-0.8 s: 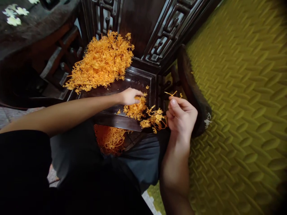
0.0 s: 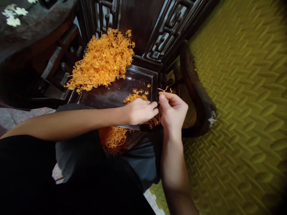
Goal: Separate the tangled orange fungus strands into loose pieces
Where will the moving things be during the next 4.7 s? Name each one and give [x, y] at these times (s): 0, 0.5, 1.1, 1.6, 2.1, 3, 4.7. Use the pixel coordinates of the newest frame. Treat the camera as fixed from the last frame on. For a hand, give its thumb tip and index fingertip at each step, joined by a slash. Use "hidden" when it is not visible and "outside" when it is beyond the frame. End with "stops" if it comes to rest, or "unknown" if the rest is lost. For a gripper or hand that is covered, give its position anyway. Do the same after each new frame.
branching orange fungus strand: [154, 121] [156, 110] [159, 118] [162, 112] [164, 85] [153, 93] [161, 96]
left hand: [149, 116]/[152, 112] [143, 99]/[145, 100] [143, 94]/[144, 92] [146, 118]/[153, 108] [152, 104]/[153, 100] [154, 96]/[149, 97] [142, 94]/[141, 98]
right hand: [161, 95]/[161, 94] [162, 99]/[163, 98] [175, 97]/[175, 96] [194, 98]/[194, 86] [174, 99]/[179, 87] [152, 105]/[152, 103] [168, 97]/[169, 96]

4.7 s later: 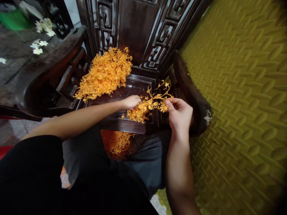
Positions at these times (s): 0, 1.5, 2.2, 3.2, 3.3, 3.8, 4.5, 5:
branching orange fungus strand: [159, 100] [155, 97] [167, 99] [150, 107] [154, 106] [154, 102] [153, 98] [158, 96]
left hand: [142, 99]/[141, 103] [142, 106]/[148, 102] [130, 77]/[129, 82] [151, 113]/[145, 113] [152, 113]/[145, 115] [149, 103]/[153, 100] [156, 109]/[151, 101] [157, 120]/[154, 116]
right hand: [165, 100]/[166, 100] [160, 103]/[164, 101] [172, 101]/[175, 100] [154, 107]/[154, 104] [156, 105]/[157, 103] [155, 102]/[158, 99] [153, 101]/[156, 96] [159, 98]/[162, 97]

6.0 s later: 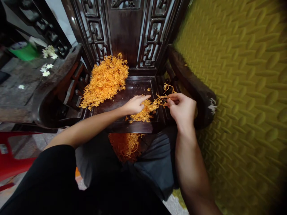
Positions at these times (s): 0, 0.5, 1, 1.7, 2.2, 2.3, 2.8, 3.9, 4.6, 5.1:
branching orange fungus strand: [161, 97] [159, 100] [164, 90] [159, 94] [159, 95] [164, 96] [163, 94] [162, 92] [160, 92] [160, 89]
left hand: [143, 104]/[151, 96] [149, 95]/[149, 98] [142, 100]/[142, 102] [147, 95]/[147, 98] [150, 103]/[148, 105] [150, 99]/[147, 103] [144, 99]/[144, 97] [141, 107]/[139, 107] [154, 131]/[154, 131] [151, 113]/[153, 103]
right hand: [167, 100]/[166, 97] [167, 101]/[162, 97] [169, 98]/[169, 94] [165, 99]/[164, 96] [167, 99]/[165, 95] [171, 99]/[170, 95] [169, 96]/[169, 93] [168, 93]/[169, 90] [169, 90]/[168, 87] [167, 90]/[167, 87]

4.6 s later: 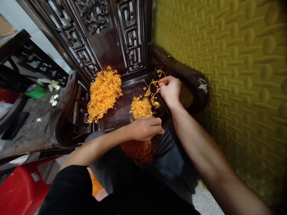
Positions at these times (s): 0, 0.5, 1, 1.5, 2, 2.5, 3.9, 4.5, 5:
branching orange fungus strand: [154, 88] [152, 86] [153, 89] [155, 83] [154, 87] [152, 89] [151, 97] hidden hidden
left hand: [157, 126]/[157, 126] [151, 110]/[150, 100] [157, 121]/[155, 114] [159, 130]/[157, 131] [142, 108]/[138, 93] [146, 104]/[142, 96] [135, 111]/[137, 106] [116, 113]/[113, 106] [129, 125]/[127, 117]
right hand: [161, 85]/[159, 82] [158, 85]/[158, 82] [158, 84]/[157, 82] [160, 83]/[159, 80] [157, 85]/[158, 83] [155, 87]/[156, 85] [166, 117]/[163, 115] [145, 150]/[140, 147] [130, 113]/[137, 99]

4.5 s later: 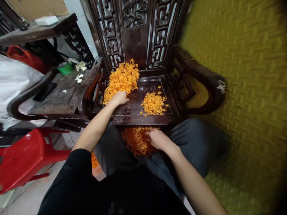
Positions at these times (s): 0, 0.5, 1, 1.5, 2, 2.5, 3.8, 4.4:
bushy orange fungus strand: hidden hidden hidden hidden hidden hidden [172, 1] [148, 53]
left hand: [130, 101]/[128, 95] [139, 115]/[137, 108] [138, 115]/[137, 109] [139, 114]/[138, 108] [123, 86]/[121, 80] [121, 81]/[121, 81] [125, 68]/[121, 62] [144, 92]/[142, 89]
right hand: [150, 137]/[146, 135] [142, 104]/[152, 93] [150, 101]/[152, 98] [152, 98]/[153, 95] [145, 102]/[149, 98] [145, 88]/[144, 83] outside [148, 50]/[145, 54]

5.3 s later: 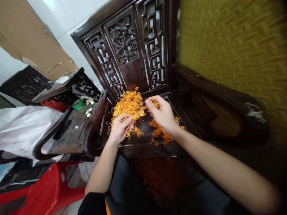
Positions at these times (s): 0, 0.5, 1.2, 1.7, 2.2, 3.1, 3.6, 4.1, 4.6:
bushy orange fungus strand: [137, 116] [138, 115] [120, 120] [127, 119] [143, 116] [133, 121] [132, 118] [135, 123] [122, 118]
left hand: [133, 119]/[130, 119] [137, 120]/[132, 122] [122, 119]/[120, 120] [127, 116]/[125, 119] [147, 117]/[145, 124] [138, 117]/[135, 121] [134, 117]/[132, 119] [129, 112]/[126, 121] [115, 110]/[113, 116]
right hand: [146, 101]/[146, 102] [151, 92]/[152, 101] [168, 96]/[170, 105] [163, 124]/[162, 121] [144, 117]/[145, 119] [167, 120]/[160, 114] [174, 102]/[169, 104] [143, 131]/[142, 115] [151, 131]/[153, 135]

